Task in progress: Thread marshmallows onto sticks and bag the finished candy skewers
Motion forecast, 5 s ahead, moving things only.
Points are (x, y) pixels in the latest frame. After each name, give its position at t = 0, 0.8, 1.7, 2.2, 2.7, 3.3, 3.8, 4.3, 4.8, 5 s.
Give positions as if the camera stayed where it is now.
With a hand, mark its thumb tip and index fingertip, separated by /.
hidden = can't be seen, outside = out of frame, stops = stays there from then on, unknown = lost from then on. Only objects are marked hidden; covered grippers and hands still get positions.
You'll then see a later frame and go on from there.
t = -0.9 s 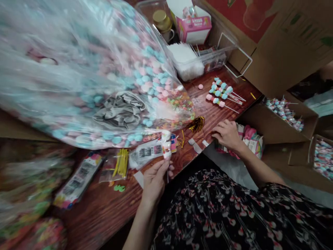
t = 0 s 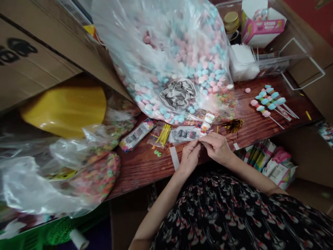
bagged marshmallow skewer: (207, 125) (206, 126) (226, 174) (199, 160) (185, 144) hidden hidden hidden hidden hidden
mostly pink marshmallow skewer: (262, 110) (262, 110) (262, 110) (262, 110) (262, 110) (262, 110) (262, 110) (262, 110) (265, 110) (249, 117)
left hand: (201, 144)/(202, 148) (199, 140)/(199, 148) (206, 165)/(204, 167) (198, 135)/(202, 129) (181, 153)/(185, 143) (146, 217)/(148, 214) (191, 135)/(196, 130) (193, 133)/(196, 132) (189, 135)/(191, 133) (189, 131)/(189, 133)
right hand: (203, 141)/(197, 143) (201, 141)/(202, 144) (209, 162)/(212, 161) (196, 135)/(197, 140) (181, 143)/(186, 147) (201, 156)/(200, 159) (244, 137)/(239, 138) (267, 120)/(267, 119) (271, 122)/(270, 122) (257, 127)/(257, 127)

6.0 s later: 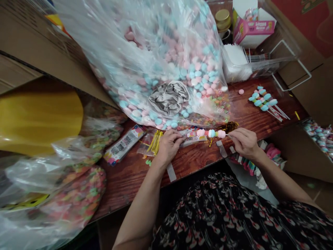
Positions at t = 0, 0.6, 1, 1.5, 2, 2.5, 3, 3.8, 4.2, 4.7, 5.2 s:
mostly pink marshmallow skewer: (212, 133) (210, 133) (201, 137) (197, 136) (199, 141) (205, 149) (194, 148) (183, 179) (194, 165) (200, 161) (191, 162)
clear printed candy sleeve: (188, 137) (188, 136) (187, 138) (189, 137) (196, 142) (204, 151) (194, 150) (183, 181) (195, 165) (200, 163) (191, 165)
left hand: (184, 137)/(183, 140) (185, 138)/(184, 141) (185, 139)/(185, 141) (189, 141)/(191, 129) (204, 147)/(199, 143) (210, 144)/(209, 143) (194, 142)/(191, 143) (193, 166)/(188, 173) (193, 170)/(196, 168) (204, 157)/(203, 159) (196, 152)/(195, 153)
right hand: (233, 137)/(227, 137) (231, 134)/(226, 134) (220, 138)/(218, 140) (216, 134)/(213, 136) (216, 141)/(214, 140) (216, 131)/(209, 133) (199, 146)/(198, 141) (197, 162)/(188, 166) (193, 165)/(194, 168) (227, 142)/(228, 145) (225, 142)/(226, 142)

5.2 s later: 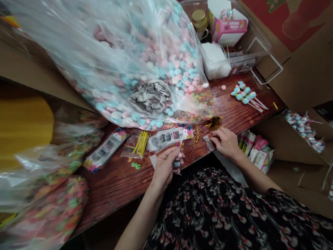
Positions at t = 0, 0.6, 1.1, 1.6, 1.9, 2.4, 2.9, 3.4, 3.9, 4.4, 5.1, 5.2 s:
mostly pink marshmallow skewer: (177, 160) (183, 147) (183, 145) (186, 152) (180, 175) (171, 162) (161, 146) (174, 173) outside hidden hidden hidden
clear printed candy sleeve: (177, 162) (183, 150) (182, 146) (185, 153) (179, 176) (171, 163) (159, 144) (176, 175) outside hidden hidden hidden
left hand: (181, 149)/(181, 150) (185, 147)/(189, 148) (182, 148)/(185, 153) (188, 152)/(187, 159) (190, 168)/(190, 172) (181, 171)/(180, 166) (164, 152)/(172, 150) (169, 167)/(169, 153) outside/(127, 243) (172, 146)/(176, 137) (201, 114)/(205, 112) (217, 97)/(219, 94)
right hand: (211, 136)/(212, 137) (189, 146)/(183, 147) (186, 147)/(180, 149) (187, 154)/(190, 154) (196, 165)/(193, 168) (187, 166)/(185, 166) (172, 160)/(178, 164) (171, 158)/(171, 159) (165, 185)/(162, 185) (238, 122)/(233, 122) (246, 103)/(244, 104) (245, 106)/(241, 106)

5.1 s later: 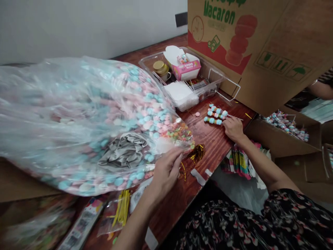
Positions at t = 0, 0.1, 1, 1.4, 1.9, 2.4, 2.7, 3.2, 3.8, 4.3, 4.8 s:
mostly blue marshmallow skewer: (213, 121) (212, 125) (220, 122) (218, 128) (203, 147) (173, 186) (169, 194) (167, 188) (190, 171) (188, 171) (186, 173)
clear printed candy sleeve: (142, 192) (142, 192) (142, 192) (142, 192) (142, 192) (142, 192) (142, 192) (142, 192) (142, 192) (152, 192) (156, 192)
single pink marshmallow: (197, 114) (197, 114) (205, 118) (210, 120) (191, 143) (161, 178) (160, 188) (156, 187) (180, 168) (177, 168) (175, 170)
left hand: (181, 157)/(185, 152) (191, 134)/(194, 129) (199, 116)/(202, 116) (210, 119)/(211, 118) (191, 143)/(193, 139) (159, 183)/(162, 171) (158, 194)/(161, 181) (157, 194)/(156, 180) (164, 188)/(168, 184) (162, 189)/(165, 185) (160, 186)/(162, 189)
right hand: (224, 123)/(223, 124) (224, 127)/(221, 127) (227, 132)/(223, 131) (226, 137)/(222, 135) (216, 155)/(211, 154) (189, 192)/(187, 198) (185, 198)/(184, 205) (183, 191)/(180, 194) (205, 175)/(200, 175) (203, 174)/(198, 173) (201, 174)/(197, 174)

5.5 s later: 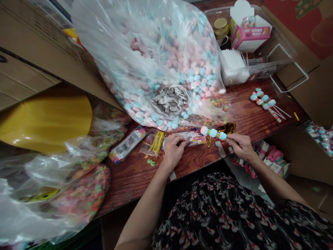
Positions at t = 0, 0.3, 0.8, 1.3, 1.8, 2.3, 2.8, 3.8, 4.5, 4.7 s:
mostly blue marshmallow skewer: (215, 133) (213, 138) (212, 140) (210, 140) (213, 139) (229, 146) (225, 157) (207, 148) (206, 152) (205, 149)
clear printed candy sleeve: (189, 138) (190, 138) (190, 138) (191, 137) (194, 136) (208, 143) (209, 152) (198, 153) stops
single pink marshmallow: (204, 131) (202, 137) (202, 141) (202, 140) (203, 137) hidden hidden hidden hidden hidden
left hand: (188, 140)/(186, 142) (188, 141)/(187, 141) (188, 142)/(187, 142) (188, 143)/(188, 143) (191, 143)/(192, 144) (221, 154)/(221, 146) (232, 165)/(225, 158) (213, 162)/(209, 156) (212, 161)/(209, 150) (207, 158)/(206, 141)
right hand: (227, 140)/(223, 139) (228, 142)/(223, 141) (231, 140)/(227, 140) (226, 141)/(223, 140) (229, 142)/(227, 141) (251, 151)/(249, 149) (244, 158)/(243, 156) (222, 141)/(222, 143) (221, 147)/(220, 150) (222, 145)/(219, 145)

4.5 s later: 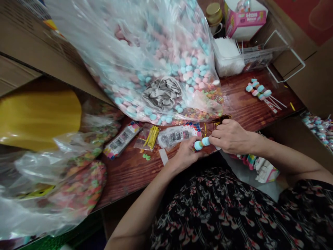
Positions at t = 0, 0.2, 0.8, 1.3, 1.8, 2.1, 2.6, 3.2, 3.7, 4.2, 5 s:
mostly blue marshmallow skewer: (199, 144) (199, 141) (198, 143) (197, 139) (199, 143) (198, 146) (195, 147) (192, 149) (187, 150) (188, 149) (186, 144)
clear printed candy sleeve: (193, 148) (193, 146) (191, 147) (188, 145) (189, 149) (188, 149) (189, 151) (189, 151) (186, 151) (188, 150) (186, 146)
left hand: (206, 153)/(203, 143) (202, 150)/(200, 134) (201, 151)/(195, 127) (193, 155)/(186, 130) (197, 159)/(190, 156) (196, 154)/(190, 153) (197, 155)/(193, 152) (202, 159)/(194, 154) (197, 157)/(197, 146) (191, 155)/(194, 142) unknown
right hand: (213, 139)/(214, 142) (215, 137)/(213, 138) (213, 138)/(212, 139) (214, 132)/(213, 135) (215, 138)/(212, 137) (215, 142)/(215, 144) (208, 142)/(208, 144) (203, 145)/(206, 145) (202, 138)/(202, 139) (194, 145)/(193, 148) (187, 140)/(189, 145)

